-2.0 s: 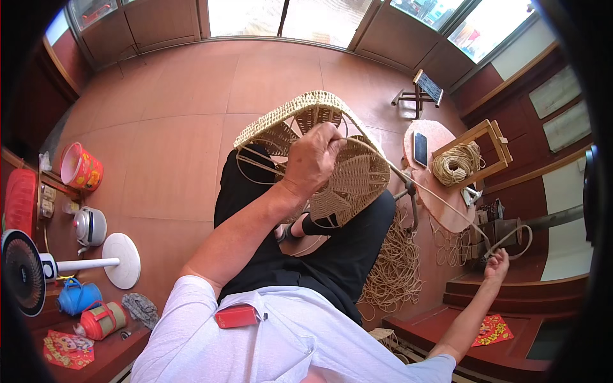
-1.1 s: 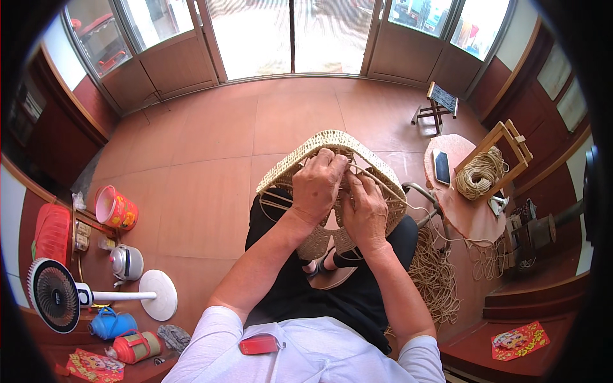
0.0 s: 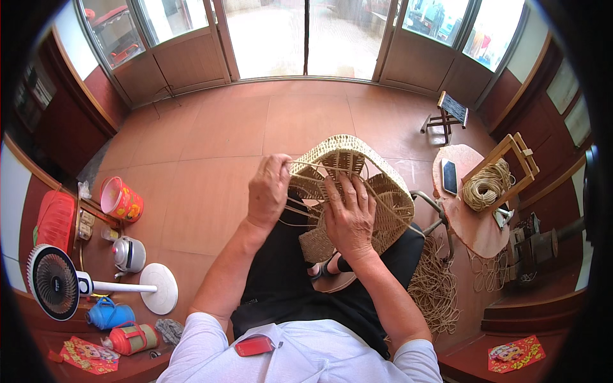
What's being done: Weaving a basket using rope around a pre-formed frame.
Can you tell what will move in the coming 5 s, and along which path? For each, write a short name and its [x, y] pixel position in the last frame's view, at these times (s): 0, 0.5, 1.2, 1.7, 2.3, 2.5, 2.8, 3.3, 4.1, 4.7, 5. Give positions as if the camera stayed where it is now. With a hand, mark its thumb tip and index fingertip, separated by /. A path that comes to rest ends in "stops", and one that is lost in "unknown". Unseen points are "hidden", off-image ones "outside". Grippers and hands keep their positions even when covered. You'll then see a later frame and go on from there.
beige weaving rope strand: [321, 168] [363, 170] [336, 171] [307, 183] [238, 216] [226, 227] [257, 202] [295, 169] [298, 196] [226, 204] [308, 178]
left hand: [286, 162]/[286, 160] [339, 153]/[337, 148] [319, 176]/[310, 178] [287, 184]/[283, 182] [166, 230]/[169, 236] [139, 254]/[145, 258] [178, 245]/[177, 246] [292, 214]/[289, 200] [287, 209]/[281, 183] [110, 215]/[111, 215] [309, 231]/[311, 218]
right hand: [329, 205]/[330, 179] [319, 202]/[326, 177] [325, 196]/[327, 177] [325, 197]/[333, 176] [315, 190]/[314, 187] [316, 188]/[317, 187] [317, 180]/[322, 179] [317, 181]/[322, 180] [315, 188]/[322, 182] [320, 181]/[325, 179] [337, 178]/[342, 176]

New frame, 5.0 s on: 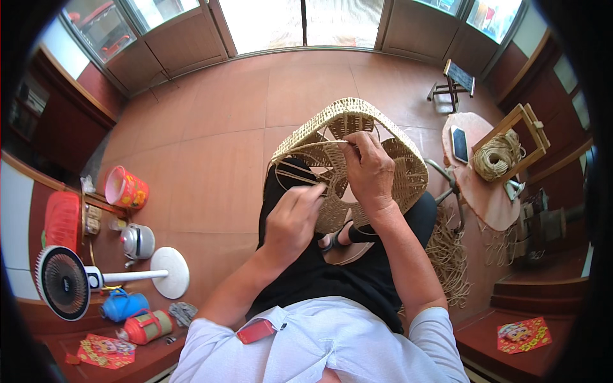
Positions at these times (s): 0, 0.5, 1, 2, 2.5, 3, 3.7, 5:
beige weaving rope strand: [314, 145] [330, 132] [348, 140] [342, 127] [331, 155] [447, 170] [374, 135] [466, 166]
left hand: [318, 201]/[320, 187] [336, 146]/[335, 141] [344, 150]/[344, 146] [377, 154]/[373, 155] [374, 163]/[369, 155] [382, 155]/[384, 149] [374, 137]/[367, 139] [386, 151]/[381, 148]
right hand: [345, 144]/[350, 141] [344, 132]/[350, 133] [352, 139]/[353, 122] [392, 160]/[394, 150] [400, 146]/[392, 152] [523, 190]/[512, 196] [443, 204]/[436, 194] [557, 203]/[554, 205]

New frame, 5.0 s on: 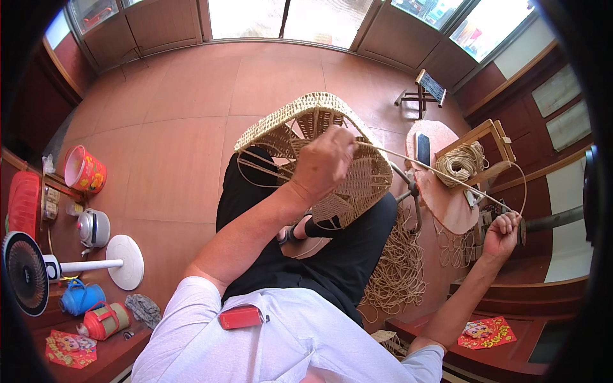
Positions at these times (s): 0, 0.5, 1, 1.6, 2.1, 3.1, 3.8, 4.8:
beige weaving rope strand: [431, 169] [347, 133] [350, 128] [327, 128] [310, 117] [312, 109] [307, 114] [272, 134]
left hand: [352, 148]/[348, 144] [333, 131]/[327, 133] [330, 123]/[329, 118] [314, 133]/[315, 122] [267, 99]/[264, 98] [287, 135]/[277, 106] [288, 135]/[280, 109] [239, 128]/[235, 123]
right hand: [519, 212]/[516, 214] [350, 159]/[351, 140] [329, 151]/[332, 135] [327, 156]/[333, 135] [290, 164]/[297, 134] [294, 156]/[296, 134] [298, 159]/[306, 134] [292, 155]/[303, 136]

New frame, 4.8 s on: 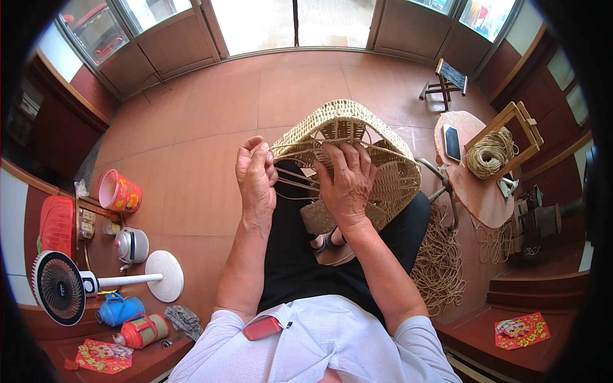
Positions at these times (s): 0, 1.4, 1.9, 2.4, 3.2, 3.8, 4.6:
beige weaving rope strand: [297, 146] [242, 235] [264, 212] [312, 179] [272, 177] [251, 225] [254, 230]
left hand: [264, 143]/[260, 138] [172, 247]/[172, 233] [315, 154]/[308, 124] [308, 209]/[314, 194] [326, 145]/[321, 147] [332, 143]/[328, 143] [338, 148]/[336, 144]
right hand: [319, 165]/[327, 145] [313, 148]/[322, 142] [322, 157]/[324, 141] [308, 154]/[319, 145] [343, 147]/[346, 144] [340, 129]/[343, 128] [352, 147]/[355, 133]

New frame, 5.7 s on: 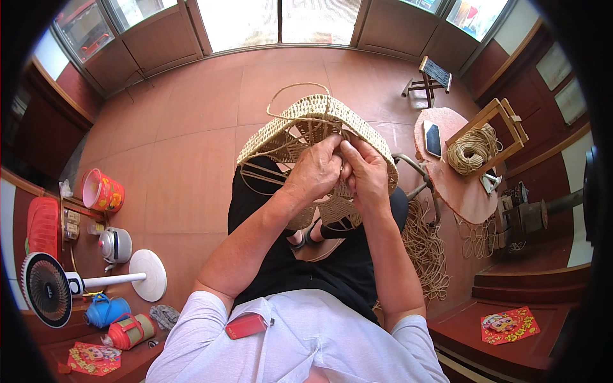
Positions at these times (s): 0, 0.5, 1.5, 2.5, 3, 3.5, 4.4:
beige weaving rope strand: [306, 117] [379, 132] [379, 162] [428, 155] [373, 97] [379, 137] [359, 130]
left hand: [338, 153]/[347, 145] [347, 150]/[348, 137] [337, 131]/[332, 135] [356, 151]/[351, 135] [327, 135]/[319, 143] [325, 123]/[322, 120] [314, 139]/[315, 125]
right hand: [345, 145]/[339, 134] [422, 161]/[412, 159] [376, 176]/[373, 164] [519, 179]/[509, 172] [375, 160]/[373, 142] [332, 147]/[331, 133] [324, 152]/[327, 137]

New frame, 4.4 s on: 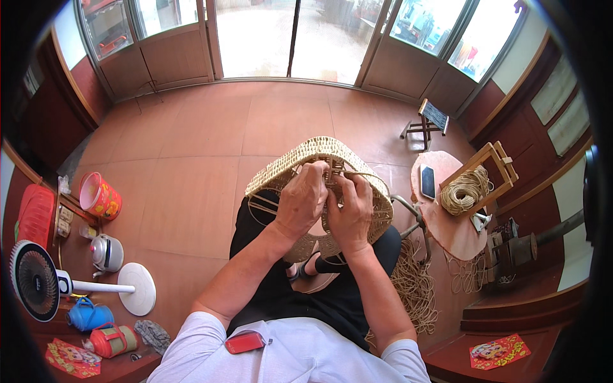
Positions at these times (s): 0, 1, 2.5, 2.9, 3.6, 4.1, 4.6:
beige weaving rope strand: [364, 174] [318, 135] [325, 170] [293, 178] [301, 250] [234, 162] [309, 198]
left hand: [322, 180]/[325, 167] [328, 96]/[341, 99] [292, 187]/[294, 155] [269, 192]/[271, 183] [292, 323]/[284, 314] [205, 173]/[219, 186] [290, 189]/[291, 157]
right hand: [330, 192]/[334, 179] [293, 204]/[304, 172] [305, 199]/[312, 176] [296, 189]/[307, 178] [292, 185]/[306, 178] [299, 177]/[306, 176] [299, 191]/[303, 173]

